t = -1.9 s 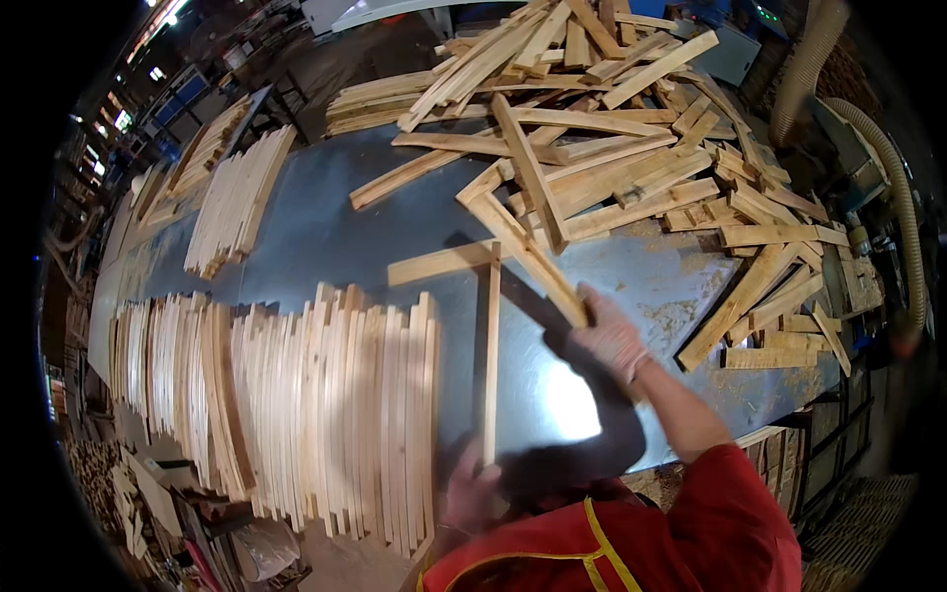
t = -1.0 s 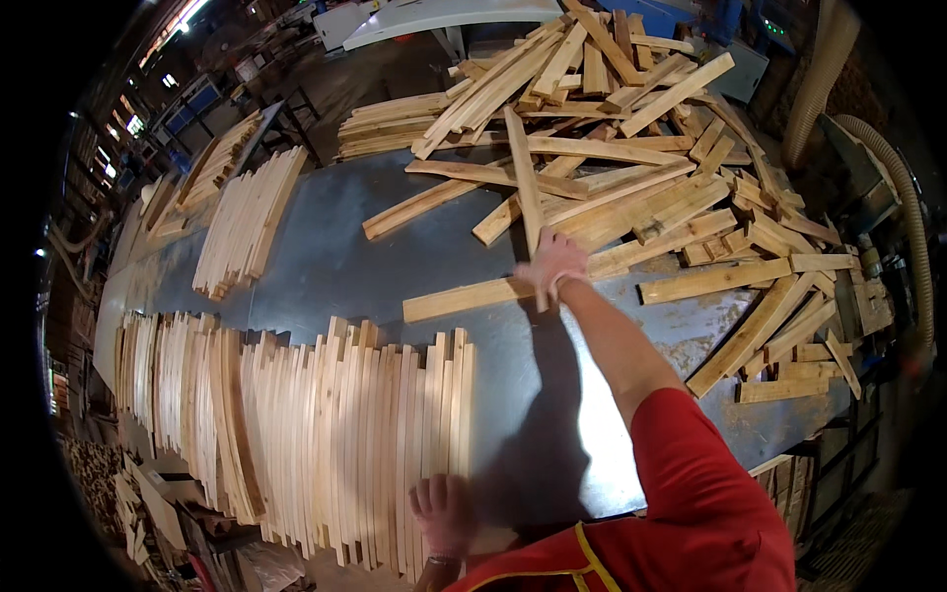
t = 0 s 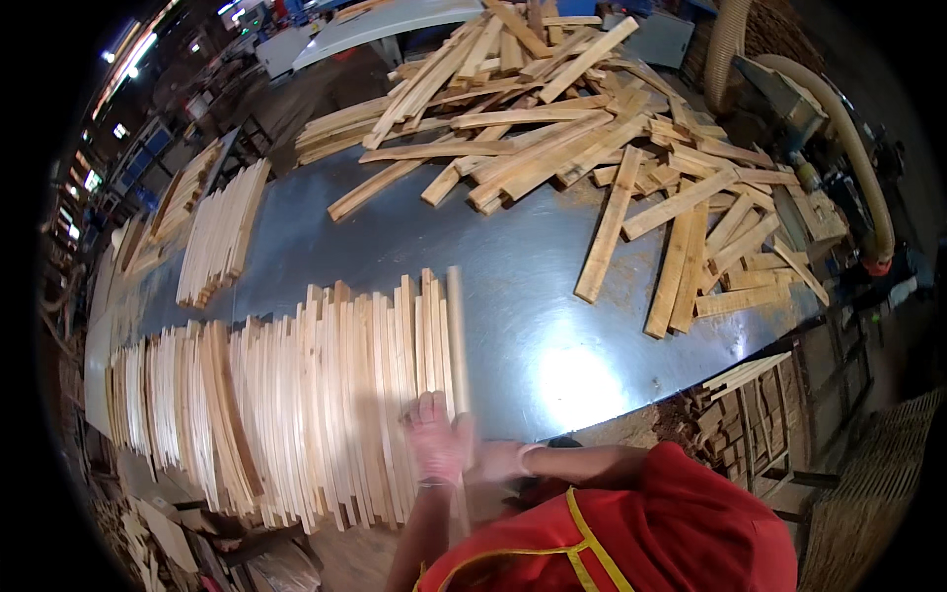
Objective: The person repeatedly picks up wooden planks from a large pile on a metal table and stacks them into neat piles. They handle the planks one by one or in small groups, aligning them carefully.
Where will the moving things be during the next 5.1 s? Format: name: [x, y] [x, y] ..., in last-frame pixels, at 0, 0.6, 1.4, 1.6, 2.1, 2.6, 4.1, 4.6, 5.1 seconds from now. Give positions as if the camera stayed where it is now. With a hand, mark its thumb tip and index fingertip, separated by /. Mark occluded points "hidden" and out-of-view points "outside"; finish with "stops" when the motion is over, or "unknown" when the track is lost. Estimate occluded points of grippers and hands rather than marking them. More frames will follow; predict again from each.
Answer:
long yellowish plank: [454, 382] [432, 365] hidden hidden hidden hidden hidden hidden hidden
knotty yellow plank: [610, 222] [603, 220] [576, 330] [497, 407] hidden hidden hidden hidden hidden
yellowish wooden plank: [681, 203] [681, 203] [585, 314] [472, 424] hidden hidden hidden hidden hidden
bundle of aligned planks: hidden hidden [437, 390] [437, 390] [467, 391] [478, 371] [469, 389] [441, 390] [448, 374]
left hand: [466, 421]/[440, 396] [454, 426]/[447, 411] [473, 427]/[453, 399] [469, 444]/[442, 426] [447, 513]/[454, 503] [463, 399]/[433, 399] [375, 502]/[346, 494] [418, 515]/[416, 507] [450, 480]/[399, 456]
right hand: [473, 471]/[478, 451] [597, 241]/[596, 241] [580, 360]/[587, 343] [520, 454]/[524, 407] [511, 377]/[518, 344] [494, 356]/[505, 337] [497, 435]/[516, 394] [494, 417]/[515, 395] [517, 385]/[525, 373]

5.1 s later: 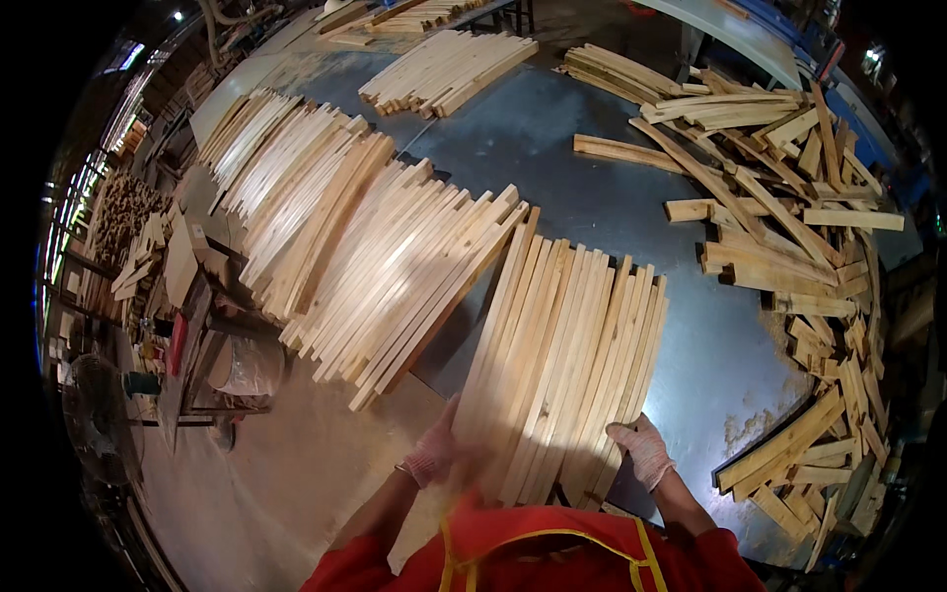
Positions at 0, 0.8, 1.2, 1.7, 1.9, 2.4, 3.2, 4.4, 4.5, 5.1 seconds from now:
bundle of aligned planks: [559, 363] [529, 115] [544, 100] stops
brownish wooden plank: [700, 175] [700, 175] [703, 186] [717, 314] [718, 370] [710, 389] [598, 448] [668, 428] stops
orange-tinted wooden plank: [633, 154] [633, 154] [633, 154] [694, 261] [695, 316] [740, 341] [480, 320] [490, 323] [490, 323] hidden
reddish wooden plank: hidden hidden hidden hidden hidden [689, 399] [612, 408] [625, 377] [623, 373] [664, 390]
rough-edged wooden plank: hidden hidden hidden hidden hidden [759, 372] [759, 372] [718, 402] [705, 410] [715, 491]
left hand: [480, 447]/[457, 390] [457, 120]/[462, 123] [485, 108]/[496, 84] [498, 277]/[508, 251] [462, 299]/[485, 276] [600, 425]/[603, 398] [395, 388]/[390, 357] [555, 441]/[572, 409] [552, 440]/[572, 413] [582, 423]/[605, 395]
right hand: [608, 428]/[616, 420] [561, 114]/[566, 112] [649, 147]/[670, 133] [690, 290]/[714, 280] [699, 361]/[719, 341] [701, 375]/[711, 346] [601, 441]/[601, 437] [704, 458]/[718, 447] [671, 466]/[688, 452] [679, 498]/[670, 491]

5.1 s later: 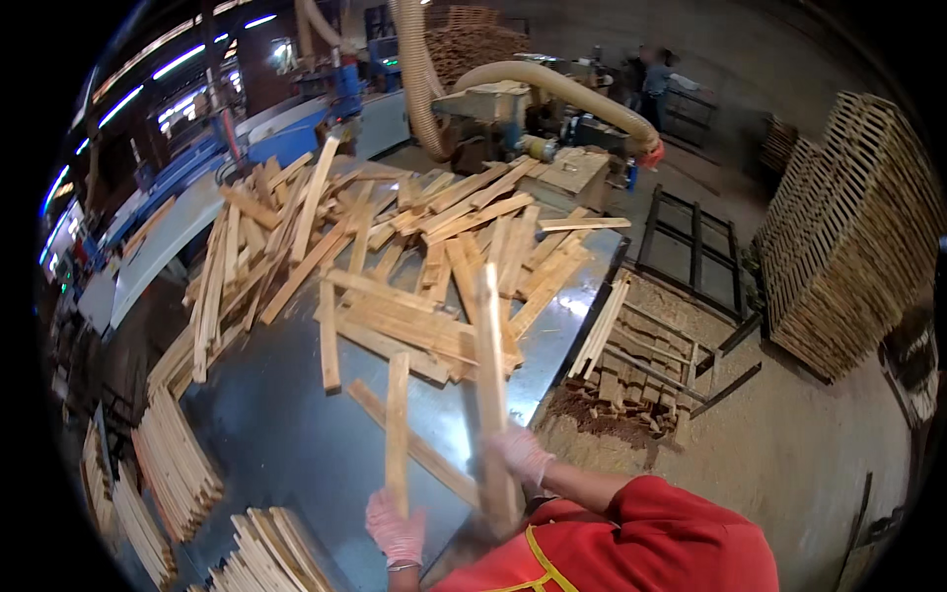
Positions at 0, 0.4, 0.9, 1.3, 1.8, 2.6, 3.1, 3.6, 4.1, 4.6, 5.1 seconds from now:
brownish wooden plank: [419, 448] [419, 448] [419, 448] [419, 448] [419, 448] [381, 410] [383, 410] [359, 444] [378, 462] [400, 465] [404, 457]
reddish wooden plank: [397, 437] [401, 430] [400, 438] [410, 426] [408, 401] [378, 363] [379, 368] [367, 409] [386, 462] [412, 467] [418, 459]
rough-edged wooden plank: [493, 388] [632, 367] [650, 347] [529, 321] [437, 400] [675, 334] [619, 332] stops
left hand: [415, 512]/[386, 493] [425, 496]/[393, 476] [438, 490]/[408, 475] [443, 483]/[419, 477] [447, 474]/[422, 463] [453, 418]/[415, 403] [453, 422]/[419, 404] [405, 476]/[364, 473] [397, 502]/[403, 488] [444, 517]/[442, 508] [447, 509]/[444, 498]
right hand: [483, 432]/[482, 436] [617, 384]/[619, 390] [632, 359]/[636, 366] [537, 355]/[539, 344] [477, 479]/[464, 443] [656, 374]/[660, 370] [611, 362]/[619, 361] [624, 401]/[629, 393] [592, 412]/[597, 401] [584, 443]/[588, 427] [588, 448]/[590, 430]

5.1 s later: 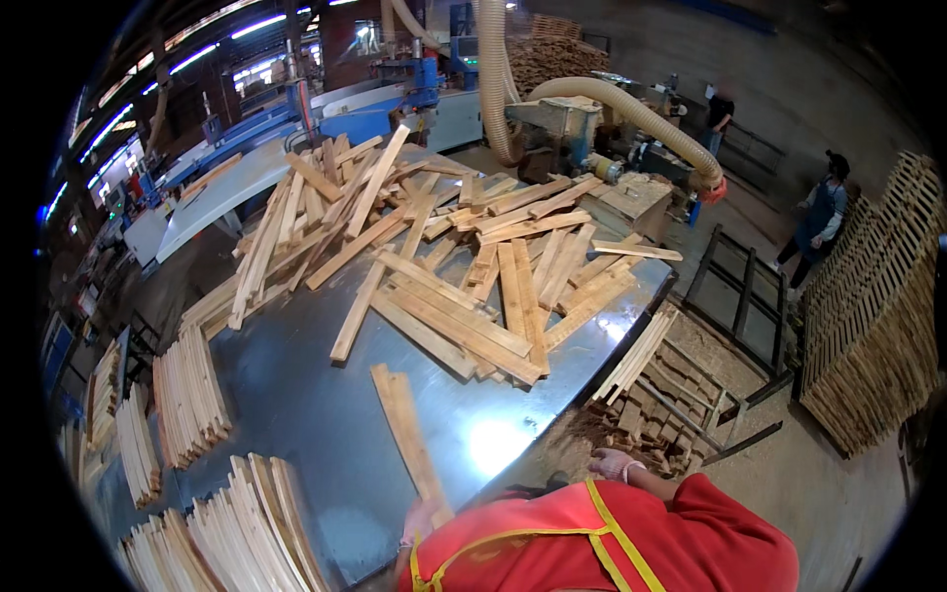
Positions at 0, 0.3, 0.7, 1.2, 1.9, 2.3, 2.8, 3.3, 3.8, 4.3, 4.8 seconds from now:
brownish wooden plank: [405, 444] [400, 451] [400, 454] [328, 485] hidden hidden hidden hidden hidden hidden hidden
reddish wooden plank: [419, 448] [417, 453] [417, 454] [331, 487] hidden hidden hidden hidden hidden hidden hidden
bunch of loose planks: [456, 318] [456, 318] [456, 318] [456, 318] [456, 318] [456, 318] [456, 318] [452, 318] [436, 339] [418, 367] [411, 360]
pinkish wooden plank: hidden hidden hidden hidden hidden hidden hidden hidden hidden [358, 396] [347, 433]
left hand: [435, 502]/[435, 490] [433, 503]/[436, 496] [431, 506]/[439, 499] [424, 490]/[412, 480] [433, 467]/[419, 451] [331, 478]/[310, 466] [354, 489]/[335, 477] [363, 401]/[343, 384] [423, 368]/[400, 363] [381, 451]/[380, 447] [401, 488]/[370, 491]
right hand: [586, 472]/[592, 455] [576, 473]/[582, 459] [550, 493]/[550, 474] [568, 491]/[569, 473] [563, 485]/[561, 469] [584, 504]/[590, 486] [549, 527]/[545, 523] [509, 324]/[505, 322] [447, 349]/[457, 332] [426, 399]/[425, 379] [402, 472]/[404, 464]

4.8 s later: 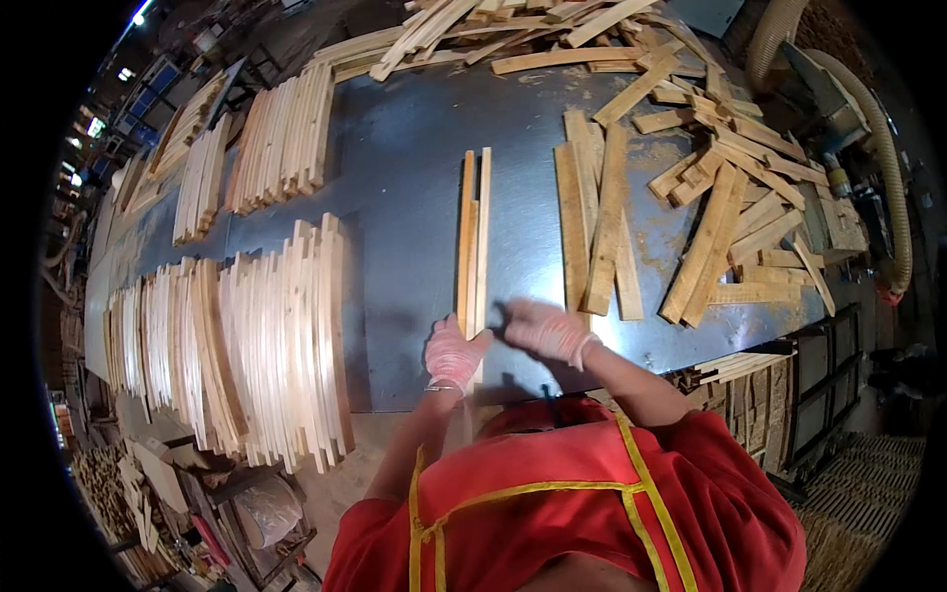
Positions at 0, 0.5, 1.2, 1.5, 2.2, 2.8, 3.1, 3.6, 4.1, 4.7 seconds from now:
bunch of loose planks: [596, 219] [590, 229] [586, 225] [586, 225] [586, 225] [582, 232] [567, 239] [448, 269] [360, 326] [347, 320]
pinkish wooden plank: [466, 244] [460, 259] [446, 249] [311, 283] hidden hidden hidden hidden hidden hidden
small bunch of planks: [481, 266] [474, 287] [477, 301] [479, 298] [487, 275] [484, 273] [405, 285] [333, 329] stops
flat tan plank: hidden hidden [618, 220] [618, 220] [618, 220] [618, 220] [618, 220] [618, 220] [596, 218] [371, 308]
left hand: [488, 335]/[452, 317] [466, 343]/[454, 328] [430, 335]/[420, 315] [315, 373]/[305, 354] [476, 376]/[465, 350] [484, 323]/[453, 285] [399, 361]/[387, 340] [454, 331]/[418, 295] [419, 337]/[389, 306] [378, 358]/[364, 333]
right hand: [507, 333]/[510, 318] [598, 275]/[615, 242] [485, 364]/[484, 341] [534, 334]/[538, 300] [533, 302]/[548, 263] [566, 260]/[578, 239] [560, 278]/[593, 253] [452, 397]/[457, 371] [586, 303]/[609, 281] [574, 286]/[584, 262]

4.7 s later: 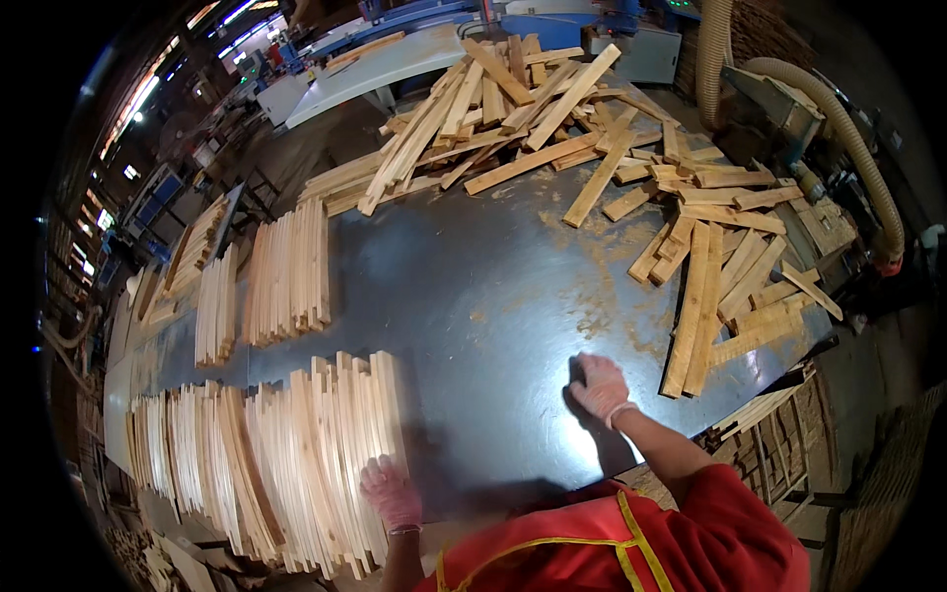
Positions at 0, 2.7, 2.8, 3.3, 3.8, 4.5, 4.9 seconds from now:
broad pale plank: [599, 178] [599, 178] [599, 178] [599, 178] [599, 178] [540, 268] [527, 253]
pair of yellow planks: hidden hidden hidden [601, 206] [631, 327] [641, 346] [632, 316]
left hand: [404, 480]/[387, 459] [495, 365]/[476, 359] [495, 361]/[475, 358] [489, 375]/[468, 352] [545, 357]/[521, 334] [557, 358]/[546, 342] [545, 297]/[516, 274]
right hand: [572, 388]/[577, 364] [519, 124]/[511, 130] [514, 121]/[506, 125] [595, 211]/[594, 215] [649, 355]/[661, 352] [649, 450]/[673, 421] [665, 405]/[675, 376]

